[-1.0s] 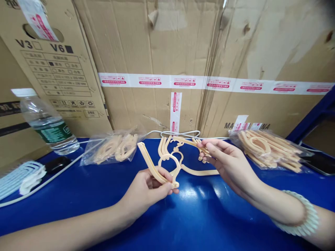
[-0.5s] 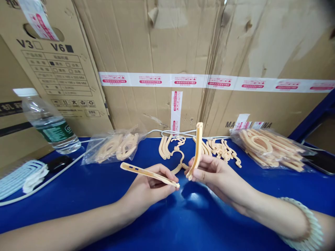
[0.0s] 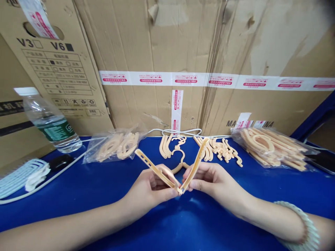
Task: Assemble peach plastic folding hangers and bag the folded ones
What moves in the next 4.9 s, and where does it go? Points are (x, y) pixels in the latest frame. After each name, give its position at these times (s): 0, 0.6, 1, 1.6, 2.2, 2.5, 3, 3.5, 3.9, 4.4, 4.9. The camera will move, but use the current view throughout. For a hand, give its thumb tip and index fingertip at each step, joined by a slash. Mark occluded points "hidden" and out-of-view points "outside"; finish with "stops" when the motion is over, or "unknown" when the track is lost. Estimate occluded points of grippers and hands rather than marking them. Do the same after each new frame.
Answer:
peach plastic hanger with hook: (167, 178) (174, 181) (175, 161) (182, 175) (182, 168) (182, 168) (187, 168) stops
peach plastic hanger arm: (195, 167) (200, 169) (201, 162) (205, 179) (205, 176) (205, 177) (210, 177) stops
left hand: (183, 193)/(176, 186) (181, 191)/(172, 186) (164, 160)/(157, 162) (154, 174)/(153, 180) (158, 175)/(156, 181) (155, 174)/(156, 177) (161, 173)/(165, 171) (159, 172)/(162, 171) (158, 172)/(163, 167) (149, 163)/(157, 165) (147, 160)/(154, 163)
right hand: (185, 188)/(186, 181) (183, 199)/(188, 186) (210, 163)/(211, 159) (218, 174)/(217, 175) (216, 174)/(209, 167) (220, 179)/(219, 175) (228, 175)/(227, 175) (223, 175)/(221, 172) (224, 166)/(222, 166) (234, 173)/(224, 170) (243, 162)/(239, 164)

